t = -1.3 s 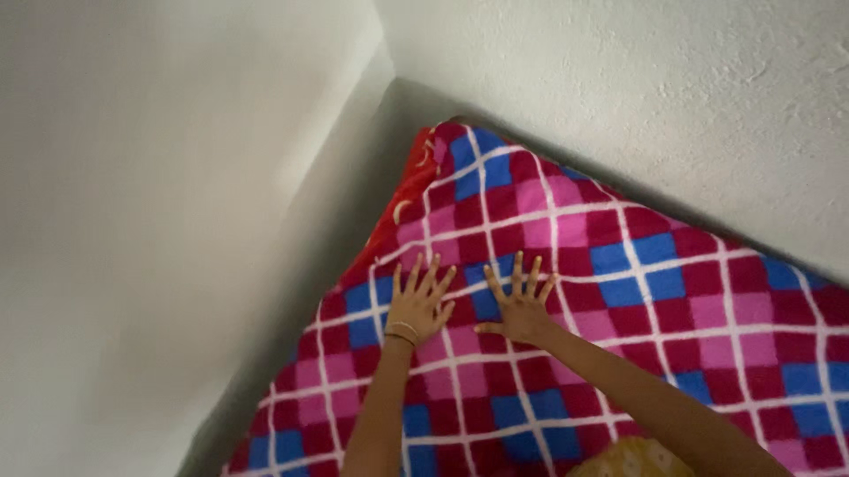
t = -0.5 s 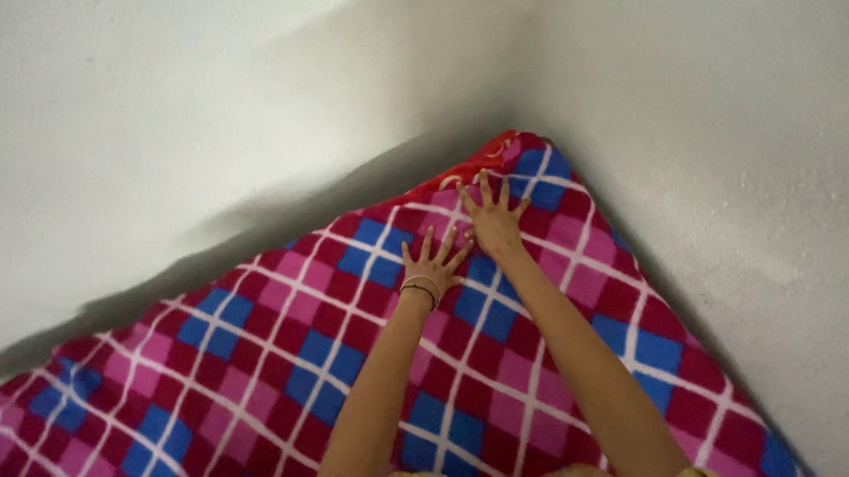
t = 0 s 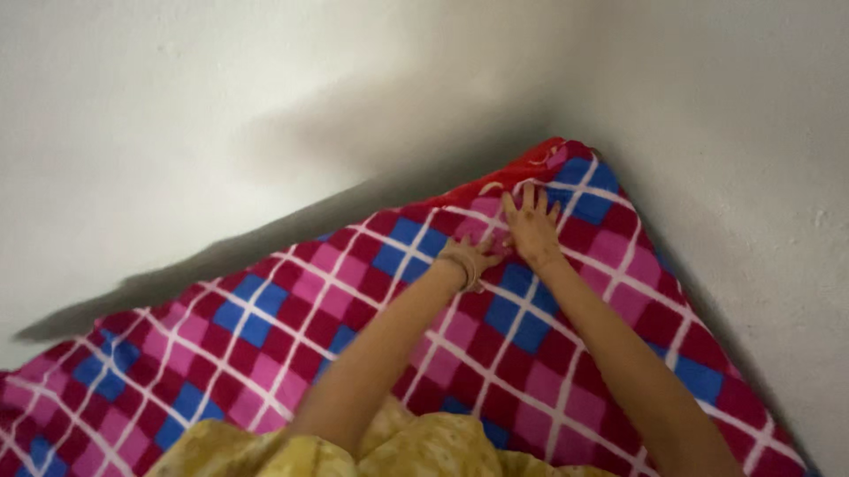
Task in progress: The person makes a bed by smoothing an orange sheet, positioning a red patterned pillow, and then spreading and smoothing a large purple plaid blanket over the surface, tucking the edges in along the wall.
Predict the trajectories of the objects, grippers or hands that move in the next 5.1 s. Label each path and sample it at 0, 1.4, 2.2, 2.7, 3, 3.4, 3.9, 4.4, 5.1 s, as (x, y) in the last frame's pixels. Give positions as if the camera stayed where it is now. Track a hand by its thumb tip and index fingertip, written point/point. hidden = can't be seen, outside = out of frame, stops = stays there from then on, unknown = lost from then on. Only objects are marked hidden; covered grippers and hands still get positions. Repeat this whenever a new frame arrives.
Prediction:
purple plaid blanket: (444, 338) (473, 311) (500, 295) (504, 307) (506, 316) (527, 351) (511, 342) (566, 404) (605, 443)
left hand: (482, 288)/(505, 246) (450, 161)/(449, 160) (531, 187)/(572, 161) (533, 184)/(546, 148) (546, 195)/(567, 172) (604, 320)/(630, 266) (631, 405)/(671, 363) (640, 429)/(690, 404) outside
right hand: (511, 232)/(505, 193) (504, 187)/(503, 159) (605, 127)/(608, 129) (574, 146)/(593, 122) (581, 210)/(609, 177) (612, 332)/(641, 292) (659, 394)/(699, 361) (676, 424)/(711, 383) outside

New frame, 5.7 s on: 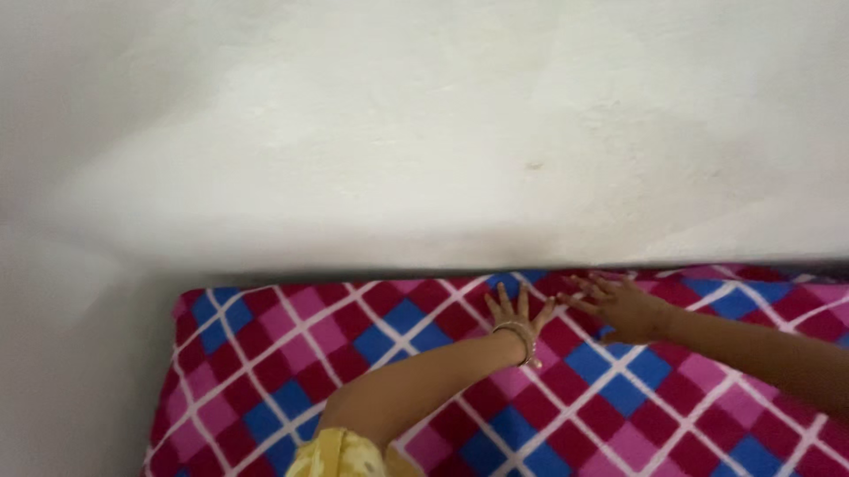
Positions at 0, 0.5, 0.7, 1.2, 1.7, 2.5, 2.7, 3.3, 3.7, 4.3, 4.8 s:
purple plaid blanket: (504, 384) (551, 376) (586, 375) (654, 388) (662, 393) (655, 394) (660, 395) (658, 397) stops
left hand: (542, 371)/(551, 298) (603, 328)/(590, 280) (643, 312)/(624, 280) (656, 297)/(651, 293) (685, 323)/(673, 306) (664, 290)/(649, 275) (669, 312)/(652, 287) (668, 284)/(677, 266) (672, 296)/(671, 289) (654, 346)/(651, 322) (711, 305)/(693, 303)
right hand: (595, 350)/(559, 296) (611, 326)/(598, 282) (673, 316)/(665, 278) (752, 308)/(732, 269) (753, 320)/(740, 270) (735, 298)/(735, 286) (725, 315)/(722, 286) (729, 322)/(712, 297) (717, 327)/(703, 295) (724, 346)/(701, 292) (761, 346)/(753, 335)

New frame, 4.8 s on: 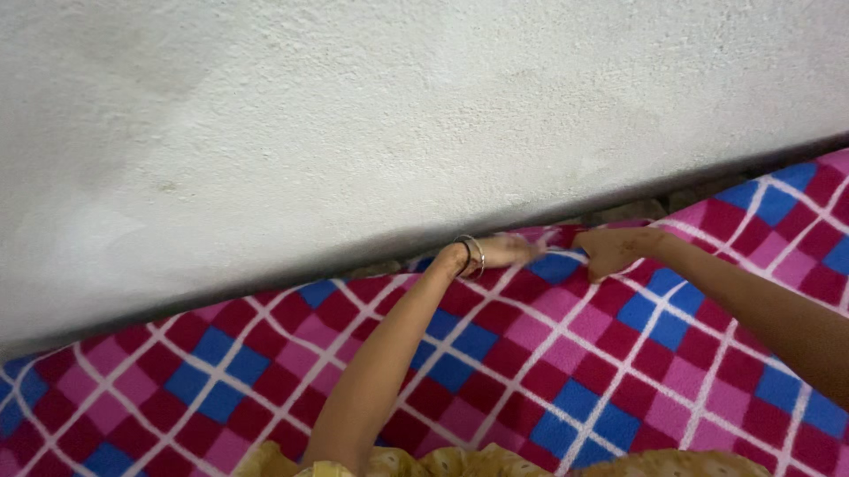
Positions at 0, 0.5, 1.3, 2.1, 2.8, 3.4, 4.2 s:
purple plaid blanket: (511, 358) (520, 359) (500, 356) (455, 363) (418, 373) (385, 383) (357, 386)
left hand: (546, 253)/(541, 252) (537, 255)/(545, 254) (506, 246)/(495, 245) (426, 301)/(430, 276) (381, 309)/(378, 278) (352, 332)/(363, 300) (364, 300)/(350, 274)
right hand: (599, 283)/(596, 272) (601, 275)/(597, 270) (585, 269)/(570, 252) (588, 249)/(577, 241) (459, 288)/(460, 254) (403, 303)/(409, 281) (400, 296)/(396, 253)

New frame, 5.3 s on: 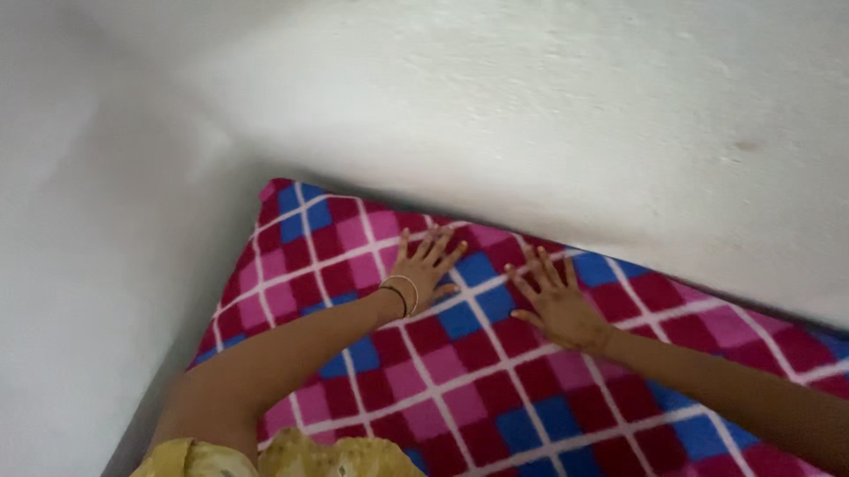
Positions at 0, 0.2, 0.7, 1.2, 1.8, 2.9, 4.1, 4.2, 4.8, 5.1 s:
purple plaid blanket: (458, 358) (439, 346) (406, 348) (403, 350) (471, 350) (585, 373) (407, 389) stops
left hand: (460, 288)/(466, 243) (431, 293)/(433, 250) (372, 263)/(365, 226) (369, 244)/(351, 210) (510, 332)/(528, 284) (698, 405)/(718, 345) (520, 397)/(505, 312) (521, 397)/(505, 311) (534, 375)/(511, 299) (431, 391)/(411, 333)
right hand: (510, 314)/(510, 261) (465, 315)/(456, 273) (369, 291)/(364, 244) (365, 274)/(371, 233) (520, 338)/(532, 285) (746, 359)/(791, 321) (504, 348)/(512, 295) (497, 341)/(513, 290) (511, 328)/(518, 283) (411, 352)/(433, 306)

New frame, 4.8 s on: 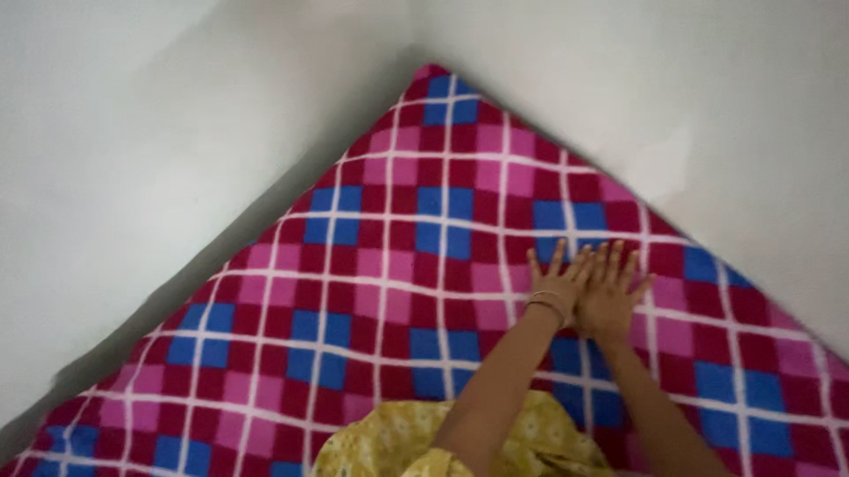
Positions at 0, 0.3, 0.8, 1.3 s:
left hand: (580, 328)/(590, 259) (488, 301)/(490, 249) (381, 291)/(380, 253) (372, 282)/(362, 245)
right hand: (577, 282)/(604, 248) (484, 264)/(521, 234) (416, 259)/(440, 229) (400, 251)/(427, 225)

